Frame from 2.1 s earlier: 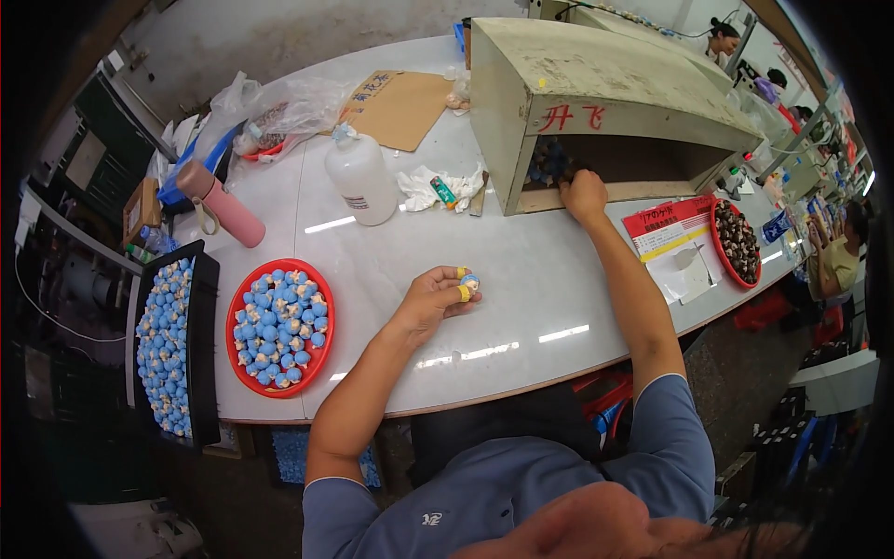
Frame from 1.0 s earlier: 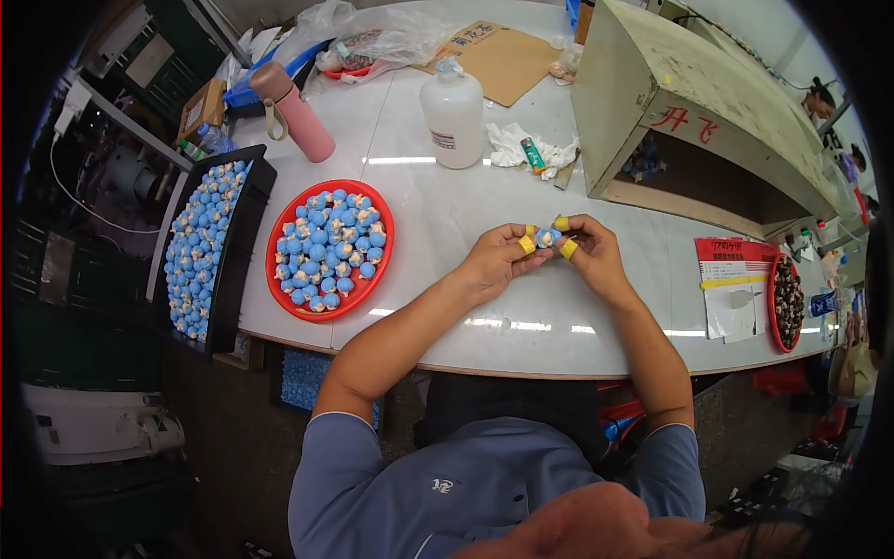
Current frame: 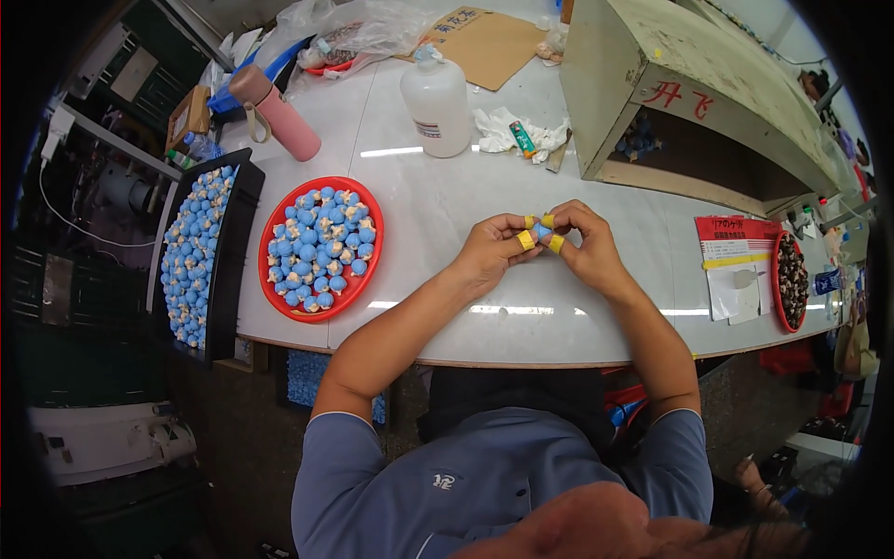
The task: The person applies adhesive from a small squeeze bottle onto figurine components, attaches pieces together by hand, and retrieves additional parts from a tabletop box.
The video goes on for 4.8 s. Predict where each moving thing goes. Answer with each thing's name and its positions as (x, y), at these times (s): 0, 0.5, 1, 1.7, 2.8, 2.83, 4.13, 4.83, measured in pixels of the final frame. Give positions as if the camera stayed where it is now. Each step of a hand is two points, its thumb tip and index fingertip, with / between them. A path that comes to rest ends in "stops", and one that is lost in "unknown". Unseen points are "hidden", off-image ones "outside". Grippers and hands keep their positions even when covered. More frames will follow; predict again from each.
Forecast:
left hand: (535, 232)/(537, 221) (550, 219)/(553, 223) (571, 217)/(560, 222) (568, 220)/(562, 224) (529, 227)/(535, 221) (529, 227)/(534, 222) (298, 232)/(268, 214) (507, 223)/(497, 191)
right hand: (548, 236)/(553, 223) (562, 218)/(562, 224) (579, 206)/(574, 212) (575, 212)/(574, 220) (547, 227)/(546, 225) (547, 227)/(546, 226) (549, 208)/(545, 210) (611, 158)/(611, 143)

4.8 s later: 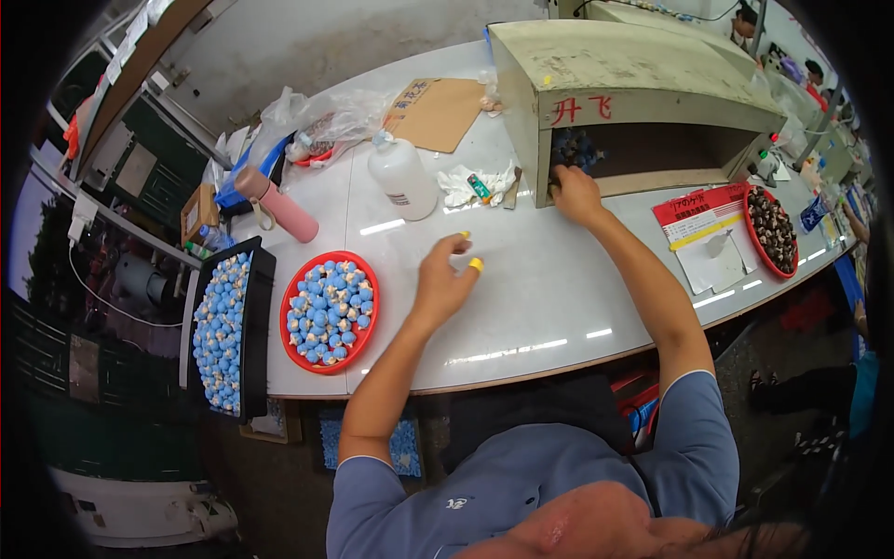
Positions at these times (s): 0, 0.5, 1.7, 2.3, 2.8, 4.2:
small clear glue squeeze bottle: (717, 245) (717, 245) (725, 252) (547, 245) (549, 272) (539, 283)
small blue figurine head: hidden hidden (502, 267) (507, 270) (516, 281) (510, 278)
left hand: (478, 261)/(466, 236) (495, 260)/(492, 244) (498, 266)/(504, 259) (505, 271)/(508, 261) (513, 282)/(517, 272) (509, 275)/(512, 271)
right hand: (565, 180)/(562, 168) (557, 192)/(561, 175) (716, 246)/(741, 248) (543, 248)/(549, 227) (537, 270)/(542, 260) (528, 282)/(534, 272)

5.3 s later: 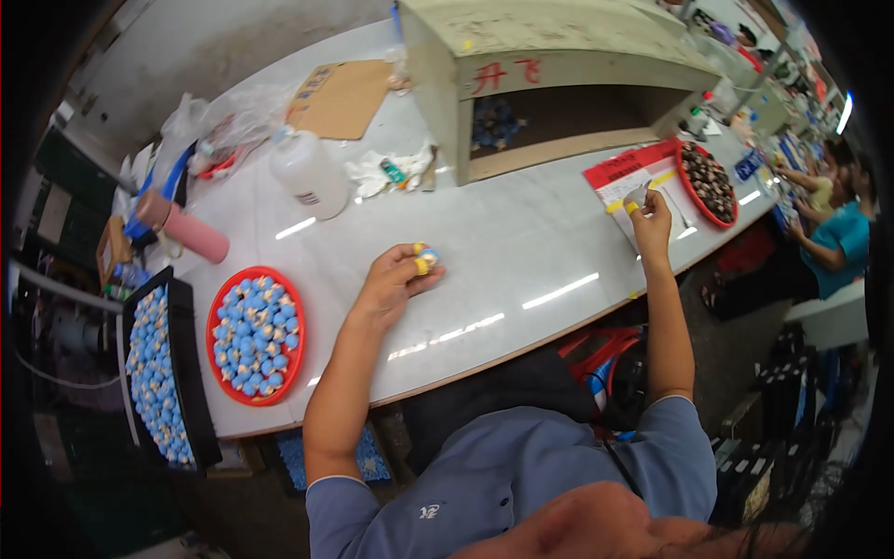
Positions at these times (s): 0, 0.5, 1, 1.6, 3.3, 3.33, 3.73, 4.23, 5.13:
small clear glue squeeze bottle: (638, 198) (651, 211) stops
small blue figurine head: (427, 259) (427, 259) (433, 257) (431, 243) (437, 242) (438, 244) (439, 255) (447, 255) (434, 243)
left hand: (427, 261)/(430, 249) (427, 258)/(427, 249) (433, 260)/(431, 248) (429, 245)/(423, 237) (428, 242)/(432, 240) (428, 240)/(433, 241) (430, 244)/(435, 252) (438, 246)/(441, 252) (424, 242)/(426, 239)
right hand: (625, 201)/(634, 196) (627, 195)/(638, 183) (528, 148)/(525, 139) (443, 240)/(442, 222) (441, 246)/(444, 236) (440, 249)/(444, 240) (437, 239)/(446, 254) (444, 238)/(457, 251) (444, 237)/(440, 235)

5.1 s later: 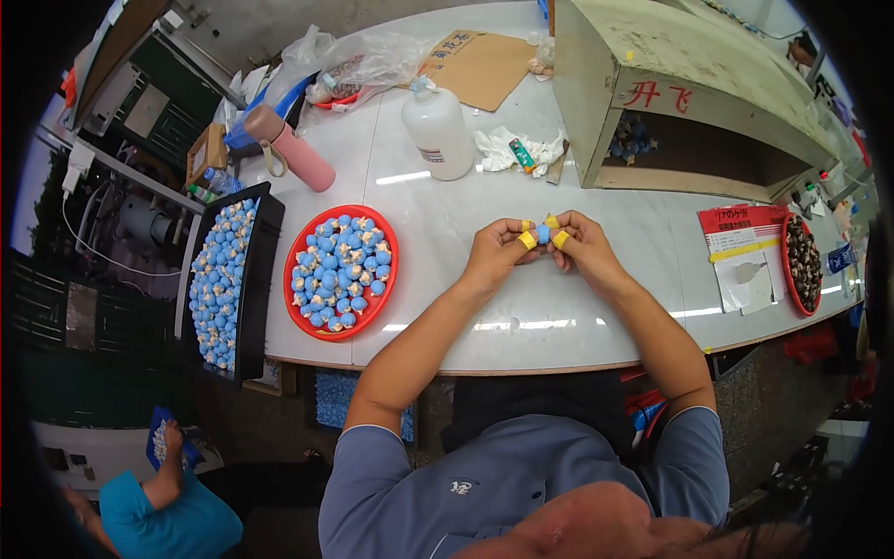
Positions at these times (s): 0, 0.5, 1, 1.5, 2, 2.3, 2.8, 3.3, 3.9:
small clear glue squeeze bottle: (746, 271) (746, 271) (746, 271) (746, 271) (746, 271) (746, 271) (751, 275) (575, 239) (578, 259)
left hand: (533, 230)/(535, 227) (534, 243)/(536, 236) (536, 239)/(534, 233) (372, 212)/(351, 192) (480, 217)/(460, 190) (556, 243)/(550, 235) (537, 253)/(537, 242) (536, 258)/(539, 240) (540, 263)/(544, 249)
right hand: (554, 231)/(550, 228) (549, 244)/(550, 238) (549, 239)/(547, 234) (626, 192)/(628, 182) (616, 180)/(624, 170) (557, 257)/(559, 237) (749, 271)/(770, 280) (570, 246)/(574, 224) (566, 258)/(570, 245)

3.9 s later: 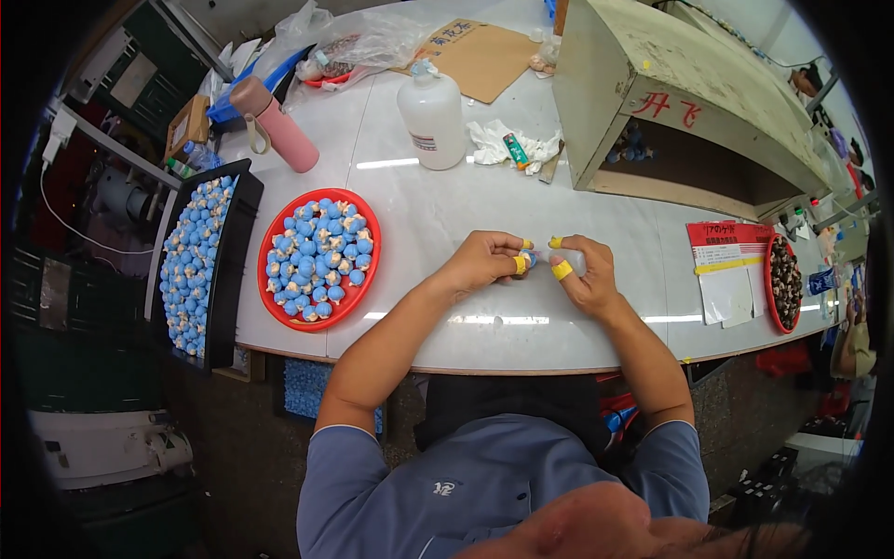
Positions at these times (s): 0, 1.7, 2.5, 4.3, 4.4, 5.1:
small clear glue squeeze bottle: (567, 261) hidden (625, 251) (729, 290) stops
crumpled white tissue: (503, 145) (503, 145) (503, 145) (503, 145) (490, 143) (516, 170)
small blue figurine head: (527, 260) (523, 255) (520, 250) (509, 233) (509, 233) (484, 209)
left hand: (527, 262)/(530, 248) (527, 256)/(527, 248) (521, 251)/(522, 239) (506, 232)/(509, 228) (505, 232)/(508, 229) (485, 208)/(483, 204)

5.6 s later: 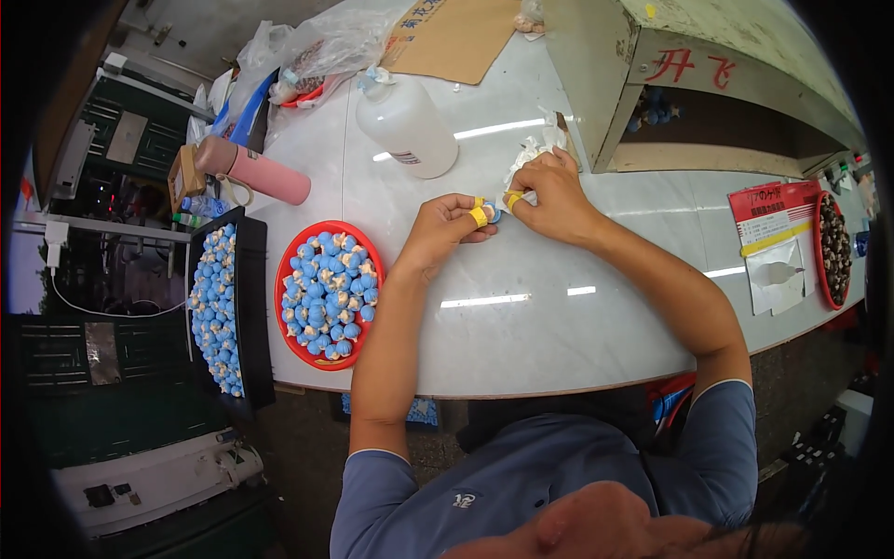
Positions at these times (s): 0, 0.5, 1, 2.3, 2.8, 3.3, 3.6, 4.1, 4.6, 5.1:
crumpled white tissue: (528, 161) (529, 158) (531, 157) (531, 184) (527, 171) (508, 153) (510, 151) (515, 157) stops
green lighter: hidden hidden hidden (541, 176) (529, 179) (527, 168) (525, 161) stops
small blue figurine head: (490, 212) (493, 213) (492, 212) (486, 209) (477, 206) (476, 214) (474, 217) (509, 240) (534, 264) (532, 259)
left hand: (486, 210)/(488, 206) (489, 212)/(490, 207) (490, 211)/(491, 208) (480, 206)/(483, 204) (471, 200)/(476, 202) (466, 212)/(476, 201) (468, 216)/(477, 208) (505, 240)/(509, 228) (532, 267)/(533, 250) (532, 263)/(532, 247)
right hand: (515, 200)/(521, 197) (514, 203)/(520, 195) (513, 206)/(519, 196) (534, 176)/(528, 164) (547, 215)/(537, 192) (522, 146)/(529, 141) (543, 151)/(551, 129) (639, 205)/(638, 186) (649, 191)/(647, 195) (645, 130)/(648, 107)

